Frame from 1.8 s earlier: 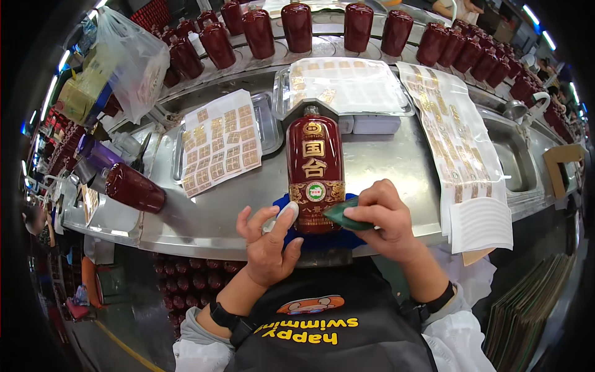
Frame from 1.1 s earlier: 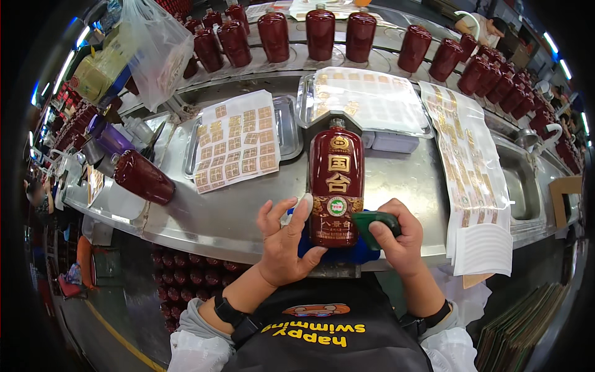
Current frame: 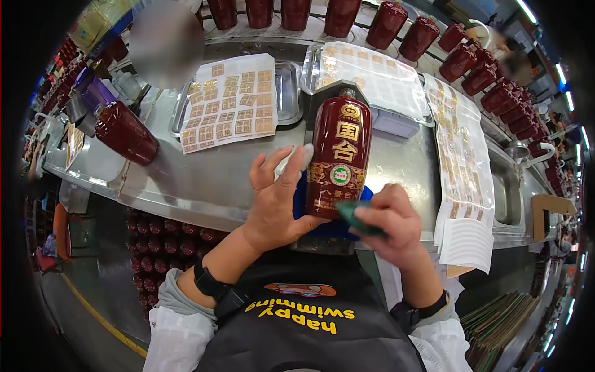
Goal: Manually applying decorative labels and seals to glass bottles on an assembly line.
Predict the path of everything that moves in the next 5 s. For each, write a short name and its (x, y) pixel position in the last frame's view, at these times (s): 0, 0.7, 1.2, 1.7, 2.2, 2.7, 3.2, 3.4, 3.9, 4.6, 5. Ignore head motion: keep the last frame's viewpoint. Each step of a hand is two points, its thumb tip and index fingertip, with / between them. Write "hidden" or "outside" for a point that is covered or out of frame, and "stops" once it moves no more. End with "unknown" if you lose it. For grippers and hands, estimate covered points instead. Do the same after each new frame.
dark red bottle with gold labels: (339, 156) (342, 156) (339, 157) (341, 155) (339, 157) (323, 153) (321, 153) (316, 151) stops
green squeegee: (358, 219) (381, 212) (375, 208) (361, 207) (349, 226) (388, 199) hidden hidden hidden hidden hidden
left hand: (326, 217)/(301, 150) (320, 214)/(298, 154) (331, 218)/(304, 152) (335, 219)/(306, 151) (336, 218)/(306, 147) (312, 220)/(291, 153) (307, 216)/(285, 154) (301, 213)/(282, 153) stops
right hand: (358, 231)/(361, 213) (367, 217)/(376, 202) (360, 226)/(363, 206) (360, 212)/(362, 193) (352, 220)/(354, 202) (390, 207)/(398, 182) (454, 251)/(462, 239) (436, 266)/(451, 257) (430, 263)/(446, 255) (438, 258)/(443, 258) (453, 255)/(457, 254)

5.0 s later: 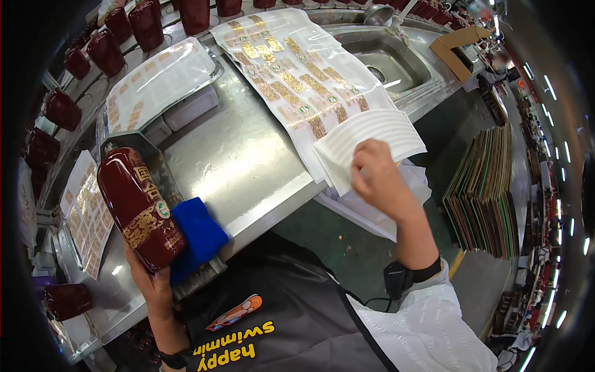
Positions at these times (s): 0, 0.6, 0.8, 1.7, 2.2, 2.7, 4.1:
dark red bottle with gold labels: (139, 208) (137, 207) (132, 212) (134, 200) (149, 208) (126, 211) (135, 213)
translucent white cover paper: (369, 145) (401, 125) (427, 126) hidden hidden hidden hidden
sheet of curved gold strips: hidden (358, 147) (358, 147) (365, 147) (367, 143) (361, 136) (368, 162)
left hand: (162, 270)/(131, 230) (158, 265)/(128, 227) (155, 269)/(125, 229) (155, 260)/(124, 221) (186, 258)/(133, 228) (152, 267)/(120, 227) (160, 271)/(128, 230)
right hand: (356, 171)/(358, 166) (394, 140)/(406, 133) (441, 140)/(438, 139) (364, 128)/(355, 120) (361, 201)/(362, 172) (351, 180)/(355, 168) (346, 150)/(339, 144)

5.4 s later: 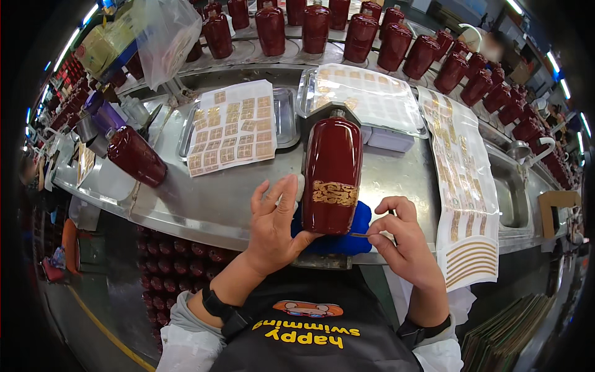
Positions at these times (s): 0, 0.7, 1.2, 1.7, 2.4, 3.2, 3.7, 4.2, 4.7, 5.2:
thin gold decal strip: (351, 234) (330, 236) (336, 232) (338, 229) (340, 229) (334, 230) (338, 230) (343, 231) stops
left hand: (321, 233)/(294, 179) (315, 229)/(310, 228) (318, 225)/(301, 210) (320, 221)/(301, 203) (324, 222)/(301, 201) (304, 232)/(294, 219) (311, 245)/(316, 249) (311, 246)/(320, 252) (314, 246)/(327, 250) (310, 244)/(319, 249)
right hand: (373, 241)/(375, 236) (346, 240)/(352, 233) (352, 234)/(358, 232) (357, 231)/(363, 230) (358, 230)/(364, 229) (346, 235)/(358, 229) (351, 241)/(359, 234) (360, 238)/(362, 233) stops

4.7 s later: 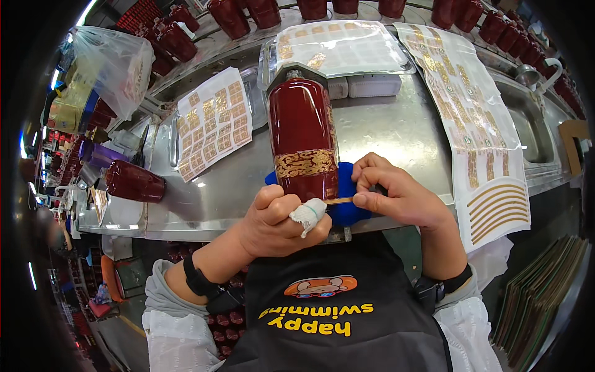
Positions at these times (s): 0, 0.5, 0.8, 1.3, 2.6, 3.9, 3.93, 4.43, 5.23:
left hand: (310, 222)/(321, 225) (306, 221)/(314, 225) (301, 227)/(309, 228) (305, 227)/(312, 227) (307, 227)/(315, 226) (305, 220)/(314, 219) (305, 219)/(315, 219) (301, 231)/(306, 228) (310, 223)/(319, 227)

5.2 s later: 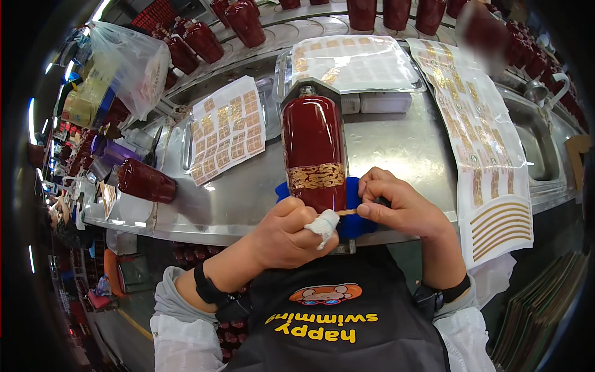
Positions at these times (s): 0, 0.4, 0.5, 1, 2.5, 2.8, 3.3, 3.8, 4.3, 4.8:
green squeegee: hidden hidden hidden hidden hidden hidden hidden (380, 221) (368, 233) (366, 230)
thin gold decal strip: (345, 212) (340, 213) (343, 212) (342, 213) (343, 211) (331, 213) (339, 211) (338, 210) (320, 213) (329, 213)
left hand: (317, 234)/(326, 237) (312, 237)/(320, 240) (317, 233)/(325, 238) (320, 230)/(325, 233) (319, 235)/(331, 236) (307, 237)/(315, 234) (318, 232)/(333, 233) (318, 225)/(331, 213) (313, 221)/(303, 187) (323, 224)/(325, 198)
right hand: (361, 215)/(370, 211) (357, 215)/(368, 211) (358, 215)/(368, 211) (355, 215)/(366, 212) (352, 214)/(363, 209) (349, 213)/(361, 208) (355, 213)/(361, 208) (383, 209)/(375, 186) (369, 223)/(363, 205) (365, 225)/(359, 202)

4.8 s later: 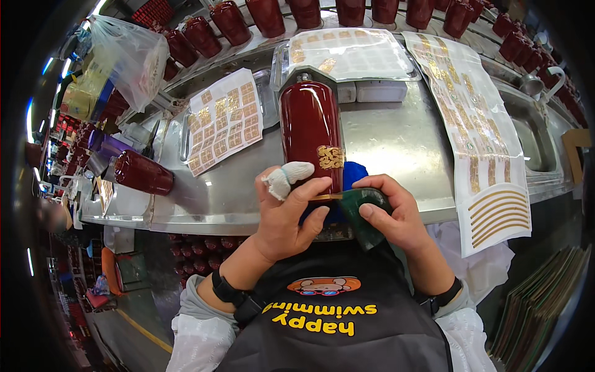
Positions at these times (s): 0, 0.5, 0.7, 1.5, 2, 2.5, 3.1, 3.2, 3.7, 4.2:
green squeegee: (364, 215) (374, 210) (370, 214) hidden hidden hidden (374, 202) (372, 204) (363, 213) (362, 213)
thin gold decal strip: (326, 197) (319, 196) (320, 197) (342, 196) (325, 198) stops
left hand: (320, 210)/(323, 182) (310, 206)/(300, 174) (310, 207)/(301, 175) (324, 208)/(329, 192) (303, 219)/(306, 208) (323, 218)/(334, 210) (311, 215)/(311, 206) (314, 215)/(318, 207) (309, 216)/(318, 201) (306, 216)/(320, 202)
right hand: (363, 209)/(356, 187) (374, 205)/(367, 183) (367, 209)/(360, 187) (355, 204)/(345, 181) (342, 203)/(349, 198) (349, 197)/(356, 192) (375, 190)/(372, 167) (372, 193)/(368, 170) (363, 203)/(358, 185) (362, 203)/(357, 186)

